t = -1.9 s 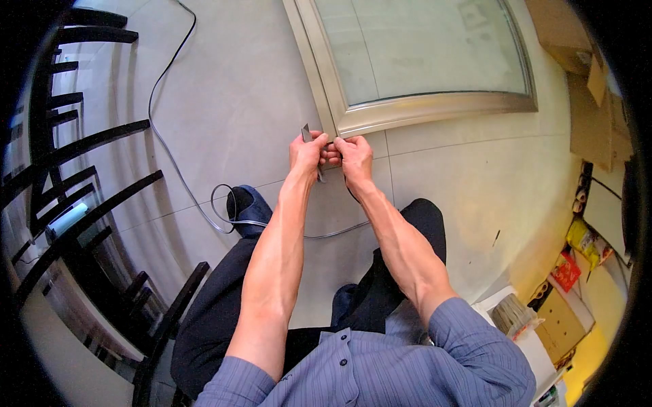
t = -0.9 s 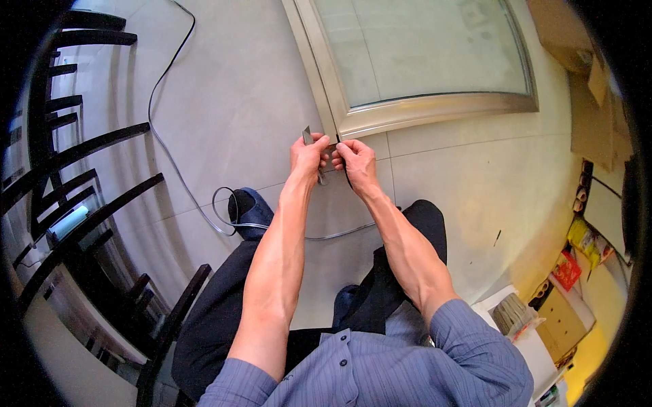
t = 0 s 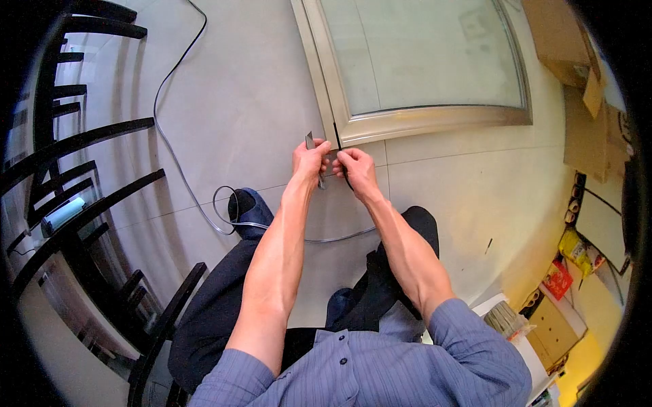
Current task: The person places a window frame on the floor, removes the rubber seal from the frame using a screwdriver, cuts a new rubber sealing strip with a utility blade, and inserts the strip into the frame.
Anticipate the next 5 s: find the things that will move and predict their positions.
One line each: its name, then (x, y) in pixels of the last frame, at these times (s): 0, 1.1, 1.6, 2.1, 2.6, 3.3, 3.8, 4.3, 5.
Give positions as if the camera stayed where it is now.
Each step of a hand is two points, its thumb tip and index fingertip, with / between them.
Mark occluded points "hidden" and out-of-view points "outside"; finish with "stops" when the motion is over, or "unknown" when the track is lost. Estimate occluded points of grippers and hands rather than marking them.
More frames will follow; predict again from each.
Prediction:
metal utility knife: (315, 157) (342, 180) (345, 144) (340, 136) (326, 66) (343, 92) (343, 111) (343, 115) (326, 65)
long black rubber sealing strip: (199, 203) (201, 220) (200, 215) stops
left hand: (329, 143)/(323, 143) (334, 153)/(342, 166) (347, 158)/(348, 154) (345, 157)/(347, 159) (346, 161)/(349, 170) (347, 151)/(350, 159) (345, 146)/(349, 155) (346, 147)/(349, 153) (346, 156)/(347, 163)
right hand: (341, 153)/(338, 159) (341, 190)/(345, 169) (352, 156)/(355, 135) (345, 152)/(348, 132) (330, 75)/(333, 61) (348, 101)/(351, 85) (348, 124)/(351, 108) (348, 129)/(352, 112) (330, 75)/(332, 64)

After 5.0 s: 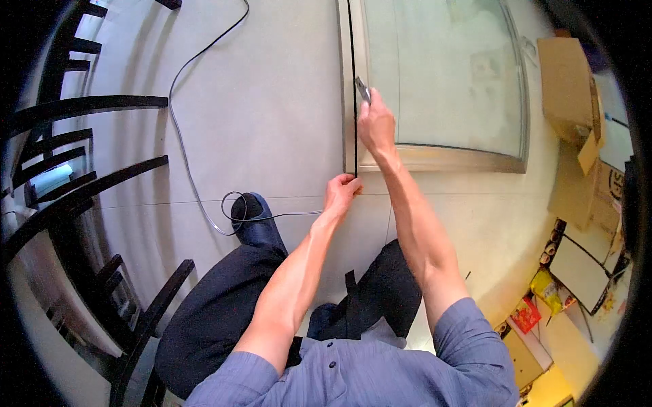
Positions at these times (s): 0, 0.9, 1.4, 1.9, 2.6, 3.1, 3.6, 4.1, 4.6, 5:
metal utility knife: (364, 92) (361, 33) (375, 58) (365, 141) (362, 121) (361, 91) (360, 68) (368, 72) (379, 147) (393, 199)
long black rubber sealing strip: (204, 210) (206, 205) (206, 206) (205, 194) (208, 197) (208, 195) (210, 201) (210, 201) (206, 195) (209, 184)
left hand: (360, 181)/(359, 187) (357, 179)/(359, 185) (356, 175)/(356, 182) (355, 170)/(359, 179) (358, 175)/(358, 185) (357, 177)/(359, 185) (358, 179)/(358, 184) (359, 176)/(360, 186) (358, 175)/(360, 181) (347, 209)/(343, 205)
right hand: (366, 103)/(369, 91) (361, 42)/(366, 37) (379, 68)/(382, 59) (368, 155)/(373, 143) (362, 135)/(370, 123) (361, 104)/(367, 94) (360, 78)/(365, 73) (370, 84)/(373, 76) (380, 159)/(385, 148) (388, 209)/(387, 203)

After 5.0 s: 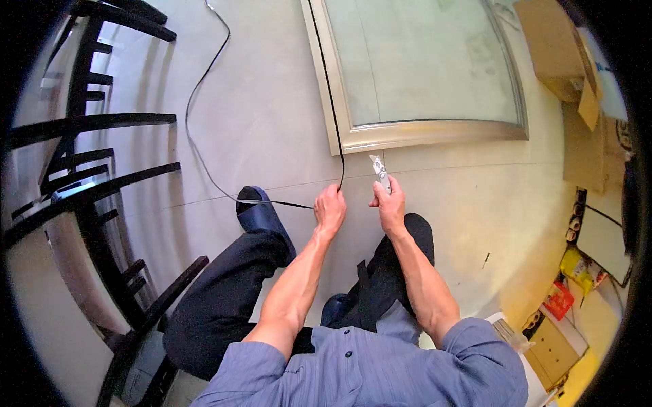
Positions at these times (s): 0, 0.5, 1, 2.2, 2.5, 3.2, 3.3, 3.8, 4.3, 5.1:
metal utility knife: (381, 174) (369, 195) (373, 196) (379, 189) (383, 186) (449, 200) (440, 173) (162, 55) (104, 145) hidden
long black rubber sealing strip: (224, 192) (283, 174) (320, 183) (316, 207) (318, 157) stops
left hand: (340, 191)/(337, 188) (351, 230)/(351, 232) (359, 274)/(360, 277) (296, 336)/(288, 337) (328, 325)/(321, 306) (339, 303)/(340, 291) (336, 277)/(332, 268) (224, 186)/(229, 188) (71, 243)/(96, 231) unknown
right hand: (377, 184)/(377, 179) (364, 201)/(363, 200) (367, 203)/(367, 203) (374, 194)/(374, 195) (377, 193)/(379, 192) (444, 198)/(441, 204) (433, 178)/(432, 185) (162, 75)/(182, 64) (56, 337)/(138, 284) unknown

